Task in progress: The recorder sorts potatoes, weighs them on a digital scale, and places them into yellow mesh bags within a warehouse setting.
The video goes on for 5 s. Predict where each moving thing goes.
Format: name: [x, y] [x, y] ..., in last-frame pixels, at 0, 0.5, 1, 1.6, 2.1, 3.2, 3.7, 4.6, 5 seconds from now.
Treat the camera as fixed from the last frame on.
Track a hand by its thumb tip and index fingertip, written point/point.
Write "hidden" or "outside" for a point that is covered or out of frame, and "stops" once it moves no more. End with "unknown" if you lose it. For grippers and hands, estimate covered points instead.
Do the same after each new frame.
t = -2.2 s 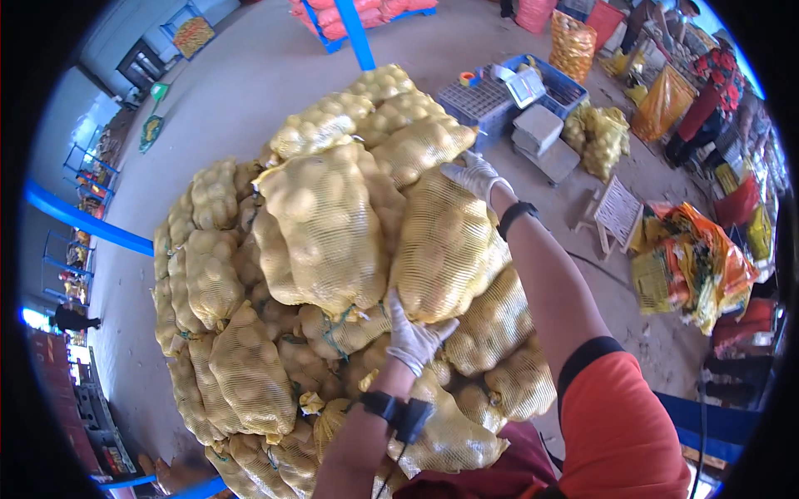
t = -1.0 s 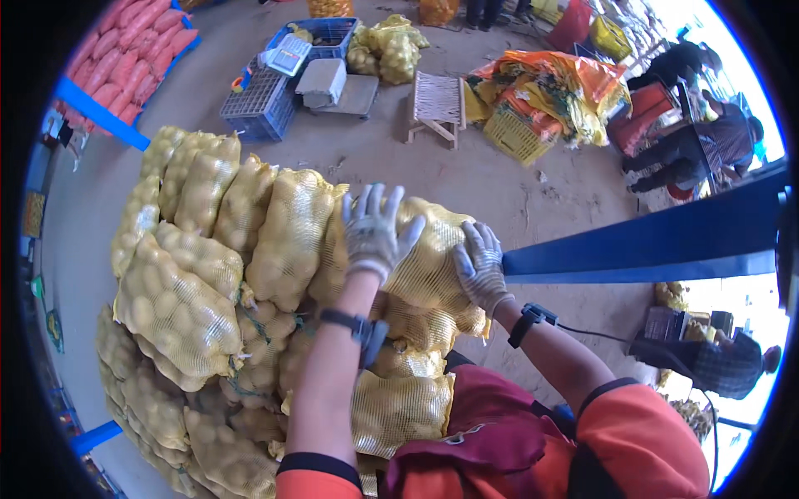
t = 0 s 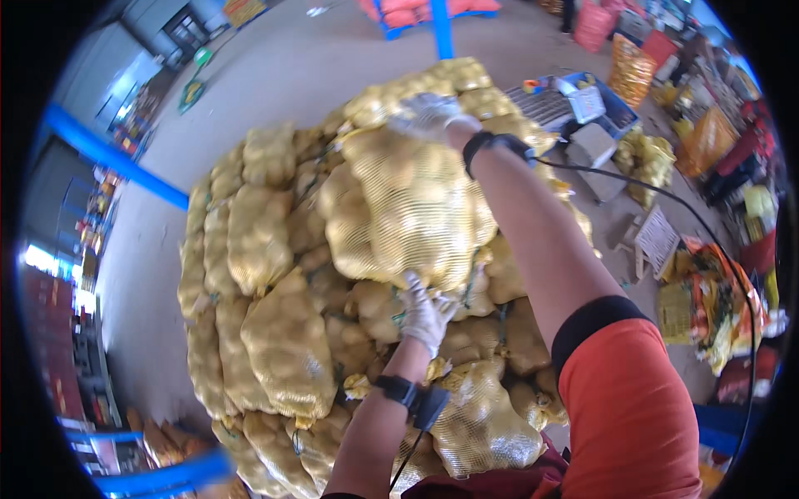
tied yellow mesh bag of potatoes: [413, 207] [427, 256] [554, 398] [544, 372] [548, 403] stops
tied yellow mesh bag of potatoes: [346, 220] [346, 220] [346, 220] [346, 220] [346, 220] [355, 216] [333, 268] [358, 322] [344, 306]
tied yellow mesh bag of potatoes: [482, 218] [482, 218] [482, 218] [482, 218] [482, 218] [482, 218] [482, 218] [446, 191] [441, 191]
left hand: [412, 270]/[421, 277] [364, 291]/[392, 273] [532, 343]/[536, 314] [540, 455]/[569, 413] [538, 472]/[569, 445] [334, 236]/[335, 233] [349, 292]/[330, 266] [391, 272]/[376, 240] [423, 182]/[405, 188]
right hand: [406, 136]/[411, 113] [486, 225]/[505, 196] [537, 469]/[551, 455] [574, 430]/[601, 415] [565, 445]/[553, 445] [377, 227]/[408, 207] [405, 282]/[396, 261] [473, 179]/[486, 178] [462, 179]/[480, 180]

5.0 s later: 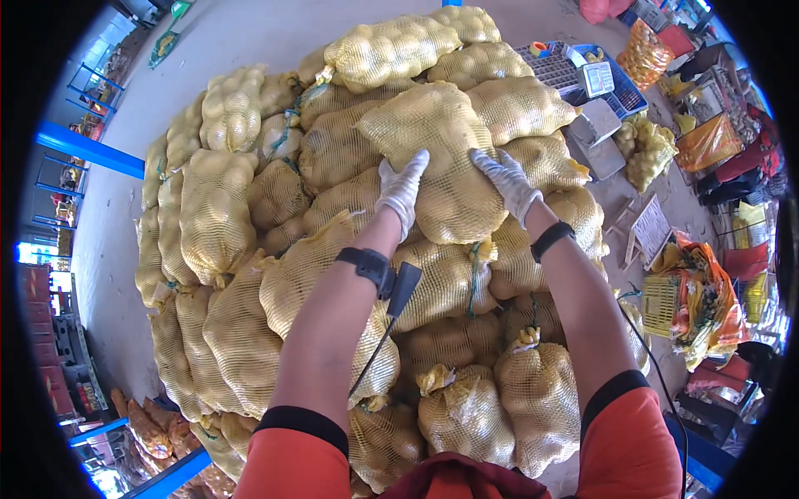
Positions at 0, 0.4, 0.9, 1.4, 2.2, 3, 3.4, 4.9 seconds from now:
tied yellow mesh bag of potatoes: [441, 162] [422, 297] [413, 311] [428, 292] [407, 310] stops
left hand: [421, 151]/[395, 153] [419, 349]/[377, 295] [403, 329]/[384, 287] [423, 286]/[395, 238] [456, 479]/[446, 435] [693, 403]/[687, 390] [705, 328]/[695, 321] [411, 240]/[358, 252]
right hand: [471, 151]/[486, 150] [498, 302]/[485, 283] [461, 283]/[481, 252] [444, 348]/[456, 311] [536, 486]/[536, 471] [658, 409]/[654, 404] [642, 445]/[645, 439] [550, 148]/[538, 157]

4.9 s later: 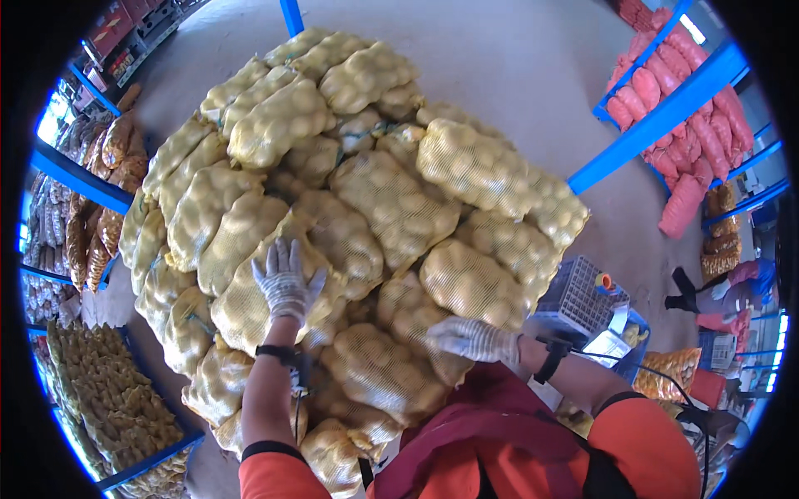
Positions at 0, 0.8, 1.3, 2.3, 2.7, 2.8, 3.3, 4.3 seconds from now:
tied yellow mesh bag of potatoes: [476, 166] [493, 180] [406, 391] [406, 381] [437, 391] [437, 391] [437, 391] hidden
left hand: [320, 272]/[292, 243] [467, 170]/[433, 153] [375, 443]/[342, 427] [430, 387]/[408, 362] [387, 382]/[373, 356] [399, 371]/[397, 345] [431, 452]/[422, 446] [547, 424]/[548, 419]
right hand: [443, 339]/[434, 333] [539, 176]/[522, 179] [460, 366]/[449, 324] [429, 382]/[433, 341] [501, 387]/[506, 368] [517, 446]/[520, 448] outside [570, 494]/outside

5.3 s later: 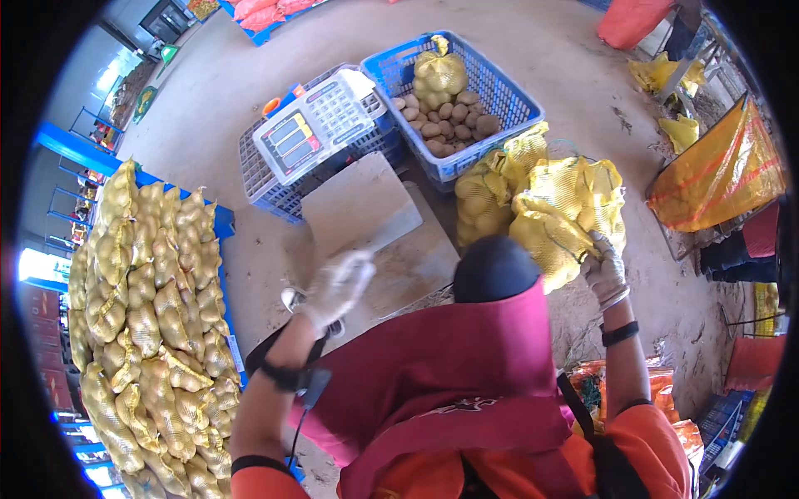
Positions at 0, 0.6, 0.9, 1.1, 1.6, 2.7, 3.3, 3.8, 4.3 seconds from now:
open yellow mesh bag of potatoes: [549, 247] [554, 260] [552, 253] [547, 245] [544, 243] [549, 232] [541, 246] [551, 261] [657, 176]
left hand: [371, 268]/[379, 264] [440, 268]/[428, 242] [381, 295]/[358, 276] [383, 302]/[363, 283] [385, 296]/[363, 279] [421, 310]/[407, 287] [342, 290]/[341, 273] [480, 167]/[459, 178] unknown
right hand: [596, 235]/[593, 233] [595, 283]/[594, 272] [590, 286]/[587, 274] [595, 278]/[588, 271] [595, 278]/[581, 279] [596, 272]/[582, 272] [585, 254]/[580, 245] [607, 234]/[606, 227] unknown

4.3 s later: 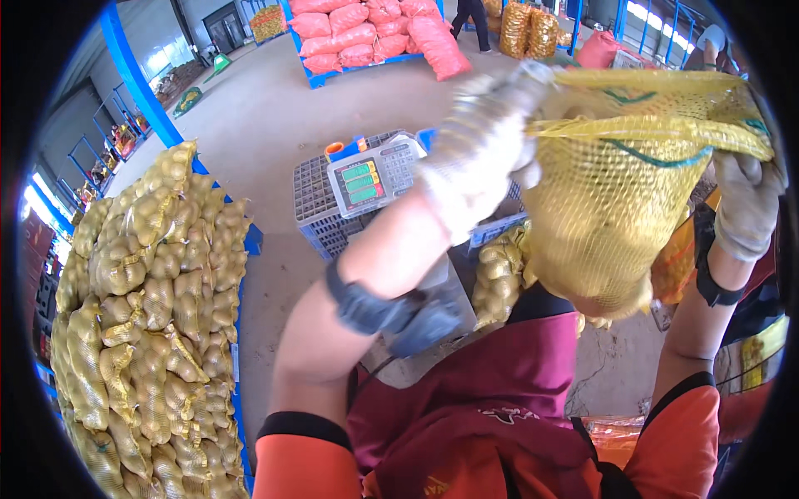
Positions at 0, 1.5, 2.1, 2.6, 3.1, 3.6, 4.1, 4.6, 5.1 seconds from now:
open yellow mesh bag of potatoes: [612, 200] [416, 387] [419, 395] [421, 400] [422, 404] [420, 404] [417, 395] [417, 386] [402, 385]
left hand: [545, 81]/[554, 97] [395, 419]/[404, 416] [402, 433]/[410, 425] [404, 437]/[413, 433] [405, 438]/[415, 436] [405, 438]/[416, 437] [409, 429]/[413, 428] [415, 419]/[417, 419] [414, 421]/[413, 413]
right hand: [712, 130]/[729, 94] [430, 161]/[430, 162] [419, 169]/[424, 172] [426, 162]/[427, 170] [421, 167]/[418, 168] [423, 167]/[418, 170] [434, 204]/[439, 201] [419, 301]/[423, 289] [429, 385]/[421, 365]

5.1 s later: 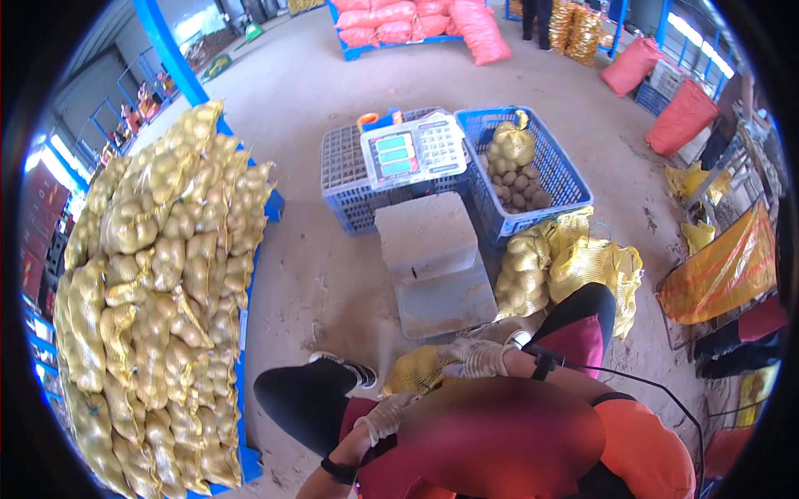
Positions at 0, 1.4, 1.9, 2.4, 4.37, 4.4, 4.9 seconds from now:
open yellow mesh bag of potatoes: [418, 371] [417, 365] [421, 365] [420, 370] [440, 250] [440, 250] [434, 263]
left hand: [425, 409]/[425, 401] [386, 375]/[372, 372] [391, 376]/[382, 378] [369, 373]/[378, 378] [339, 230]/[340, 231] [342, 229]/[342, 230] [392, 232]/[400, 231]
right hand: [446, 374]/[440, 352] [451, 381]/[438, 378] [453, 382]/[444, 380] [460, 369]/[445, 369] [523, 186]/[526, 164] [523, 186]/[524, 164] [440, 276]/[446, 272]

